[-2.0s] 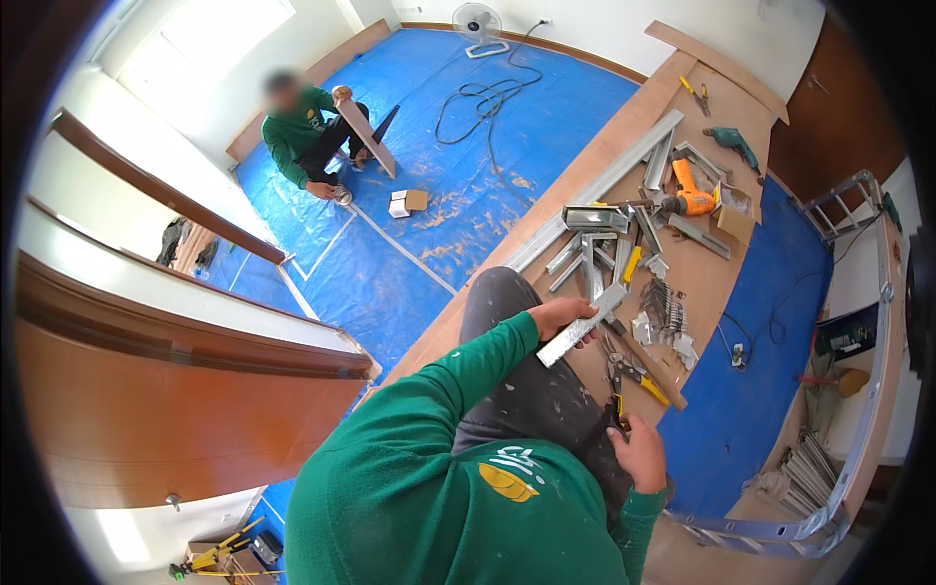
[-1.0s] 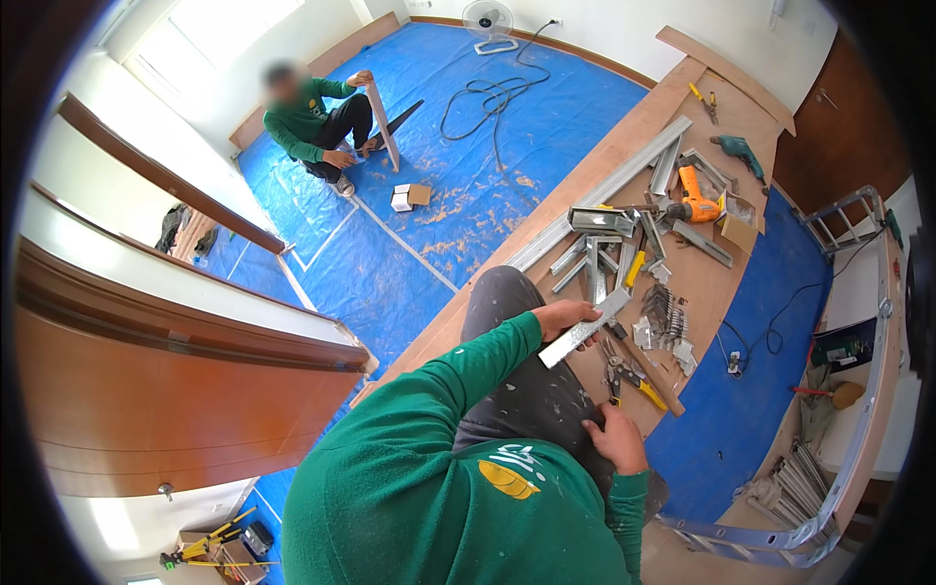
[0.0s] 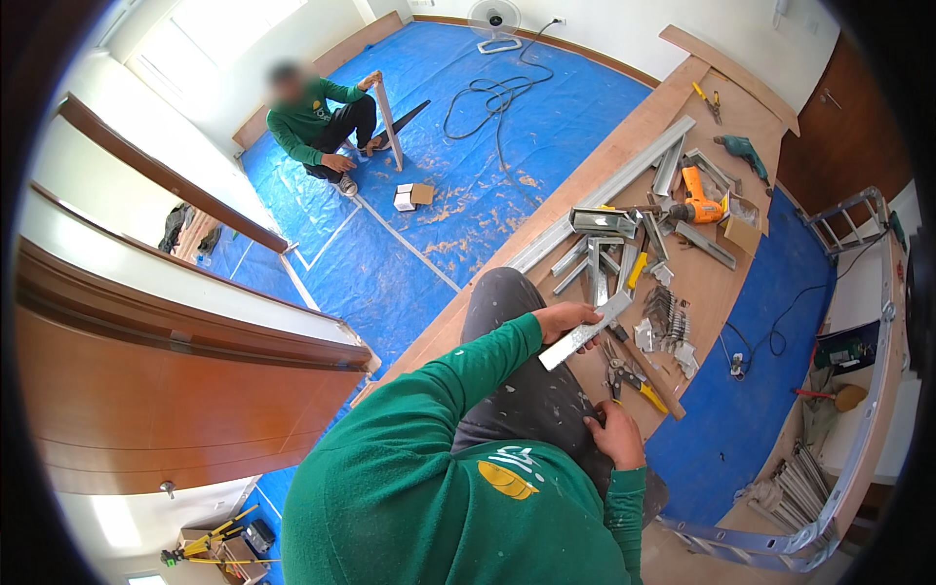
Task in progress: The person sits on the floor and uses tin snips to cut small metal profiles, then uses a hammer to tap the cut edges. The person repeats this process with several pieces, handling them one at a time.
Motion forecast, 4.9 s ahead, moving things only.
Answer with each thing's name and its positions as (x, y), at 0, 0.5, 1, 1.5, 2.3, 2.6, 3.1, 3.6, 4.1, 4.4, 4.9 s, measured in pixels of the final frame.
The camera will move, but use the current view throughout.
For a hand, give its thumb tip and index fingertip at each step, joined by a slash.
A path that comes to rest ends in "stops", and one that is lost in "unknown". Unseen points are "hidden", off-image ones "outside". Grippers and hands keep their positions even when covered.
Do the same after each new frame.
right hand: (587, 421)/(599, 411) (521, 433)/(515, 414) (496, 459)/(492, 460) (513, 454)/(493, 457) (606, 422)/(629, 410) (606, 409)/(631, 395) (610, 410)/(630, 398) stops

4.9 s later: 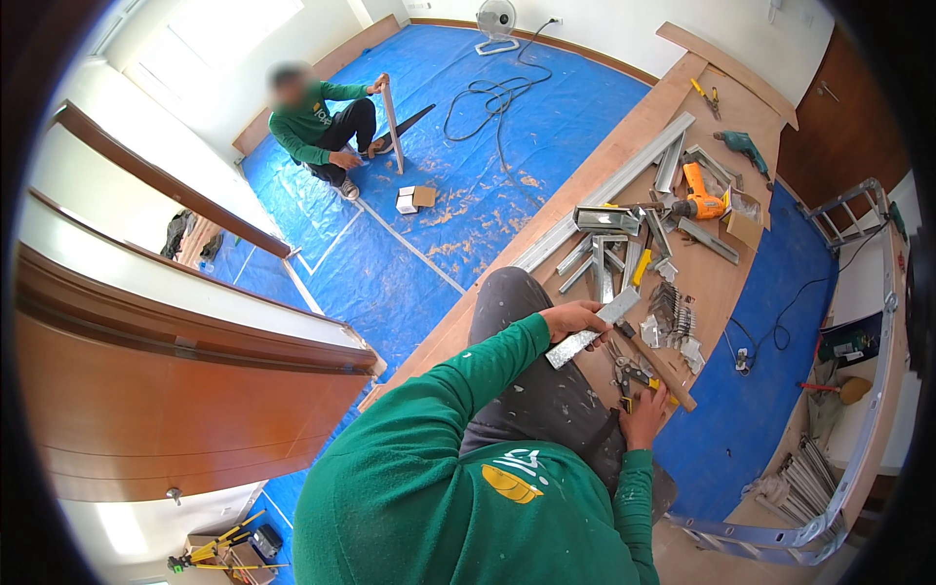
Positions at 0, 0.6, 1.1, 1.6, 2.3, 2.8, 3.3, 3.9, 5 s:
short galvanized metal profile: (594, 326) (593, 327) (592, 328) (583, 321) (584, 317) (601, 327) (625, 386) (612, 417) (597, 419)
yellow and black tin snips: (629, 373) (629, 373) (629, 373) (629, 373) (633, 380) (651, 388) (660, 433) (635, 453) (618, 456)
left hand: (610, 326)/(611, 325) (610, 327)/(612, 324) (610, 327)/(612, 325) (597, 323)/(600, 318) (597, 320)/(603, 316) (615, 333)/(625, 325) (632, 408)/(643, 393) (618, 439)/(624, 428) (598, 440)/(607, 428)
right hand: (620, 407)/(638, 399) (621, 407)/(638, 399) (620, 407)/(638, 399) (620, 402)/(636, 390) (640, 408)/(645, 370) (637, 409)/(653, 375) (637, 447)/(654, 425) (615, 466)/(634, 447) (598, 471)/(609, 466)

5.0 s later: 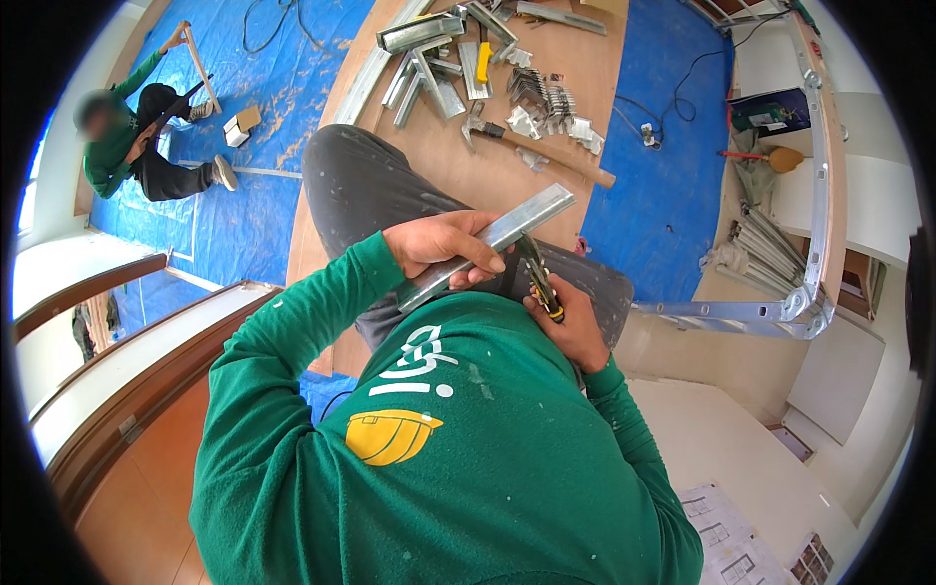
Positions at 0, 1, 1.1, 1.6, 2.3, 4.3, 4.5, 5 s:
short galvanized metal profile: (487, 246) (483, 247) (485, 243) (480, 239) (485, 240) (495, 148) stops
yellow and black tin snips: (538, 278) (539, 276) (536, 270) (535, 263) (540, 264) (532, 194) stops
left hand: (499, 271)/(507, 252) (501, 268)/(508, 254) (498, 264)/(505, 252) (493, 257)/(500, 246) (496, 257)/(504, 246) (548, 236)/(541, 219) stops
right hand: (526, 302)/(538, 290) (532, 299)/(548, 292) (529, 294)/(545, 288) (529, 290)/(544, 282) (535, 294)/(547, 282) (517, 228)/(523, 212) (512, 228)/(522, 213) (510, 251)/(525, 230)

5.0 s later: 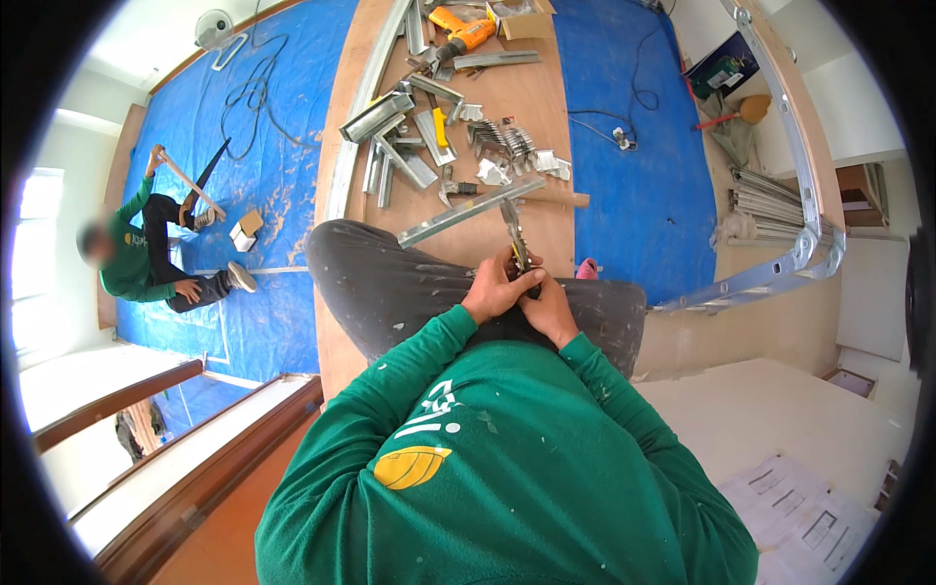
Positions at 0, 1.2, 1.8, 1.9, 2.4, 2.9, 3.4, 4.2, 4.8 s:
short galvanized metal profile: (472, 211) (472, 240) (470, 242) (470, 240) (486, 215) (494, 212) (501, 217) (505, 220) (508, 221)
yellow and black tin snips: (518, 241) (525, 275) (521, 274) (523, 270) (527, 249) (536, 251) (548, 254) stops
left hand: (540, 275)/(534, 260) (476, 255)/(458, 249) (479, 248)/(461, 249) (481, 245)/(464, 245) (499, 223)/(485, 219) (498, 222)/(492, 217) (504, 231)/(500, 225) stops
right hand: (513, 294)/(523, 271) (525, 299)/(532, 287) (521, 303)/(531, 292) (519, 297)/(531, 289) (517, 275)/(536, 285) (528, 279)/(547, 290) (543, 281)/(559, 299) stops

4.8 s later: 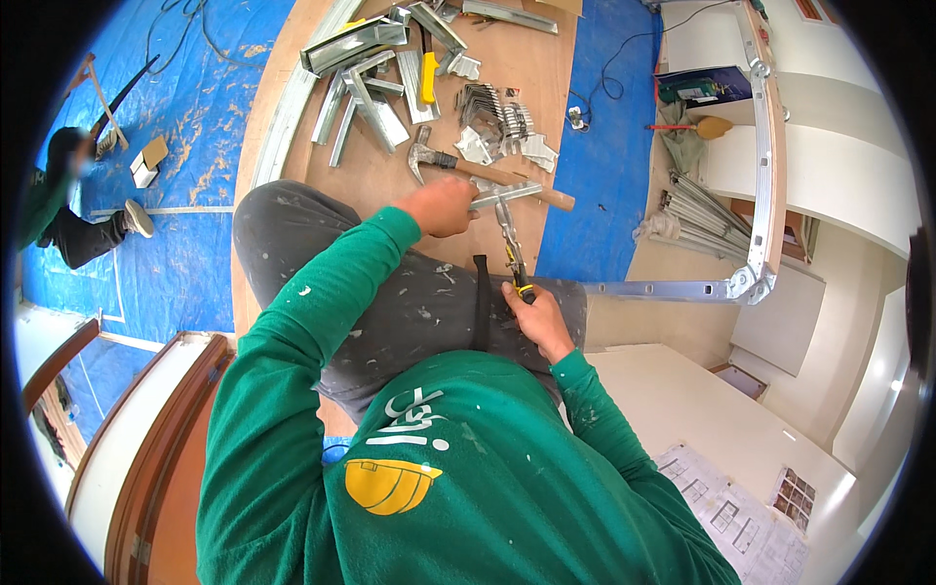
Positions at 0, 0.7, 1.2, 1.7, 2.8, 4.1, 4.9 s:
short galvanized metal profile: (477, 203) (473, 195) (481, 187) (481, 187) (492, 215) (491, 225) (484, 212)
yellow and black tin snips: (513, 253) (508, 246) (526, 265) (534, 263) (588, 182) (581, 252) (546, 253)
left hand: (474, 215)/(467, 205) (458, 204)/(459, 199) (477, 197)/(472, 184) (484, 203)/(472, 185) (494, 236)/(472, 216) (481, 248)/(514, 233) (513, 156)/(504, 159)
right hand: (504, 285)/(512, 301) (494, 279)/(509, 288) (508, 294)/(510, 307) (519, 294)/(522, 303) (542, 219)/(548, 206) (542, 280)/(533, 259) (488, 302)/(482, 271)

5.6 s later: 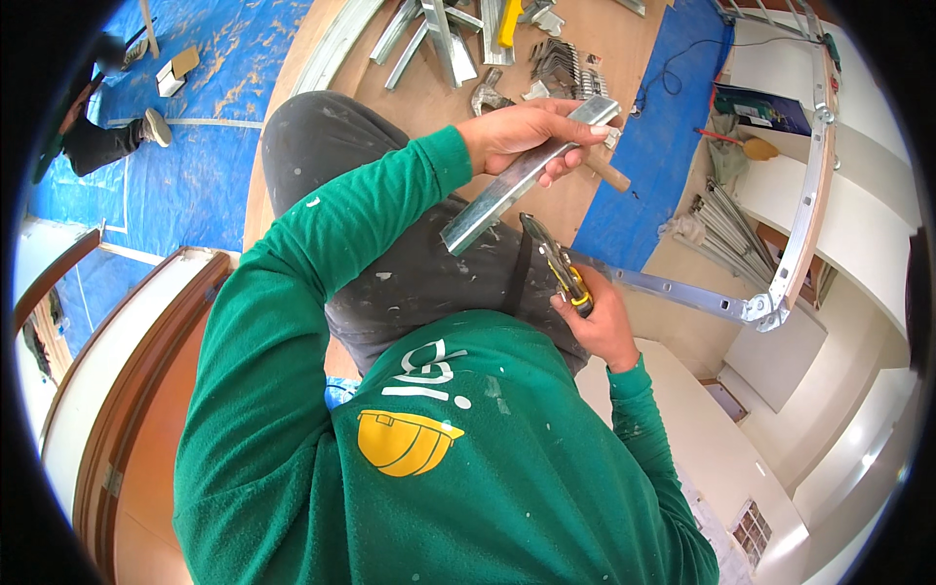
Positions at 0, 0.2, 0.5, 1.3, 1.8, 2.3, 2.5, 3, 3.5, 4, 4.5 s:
short galvanized metal profile: (529, 174) (528, 176) (529, 180) (530, 185) (531, 195) (529, 202) (527, 196) stops
yellow and black tin snips: (559, 266) (550, 266) (549, 267) (545, 266) (537, 269) (531, 271) (530, 268) (524, 264) (536, 270) stops
left hand: (601, 131)/(617, 130) (602, 139)/(619, 137) (605, 148)/(622, 145) (609, 159)/(620, 153) (607, 175)/(624, 165) (597, 194)/(609, 179) (594, 189)/(603, 175) (589, 187)/(596, 175) (593, 181)/(599, 165) (595, 184)/(608, 169) (589, 182)/(593, 165)
right hand: (555, 299)/(570, 268) (550, 297)/(566, 268) (546, 298)/(564, 270) (544, 297)/(559, 269) (531, 302)/(544, 285) (521, 300)/(536, 286) (519, 299)/(535, 285) (511, 290)/(528, 285) (528, 305)/(543, 298) (523, 305)/(543, 300) (517, 298)/(536, 292)

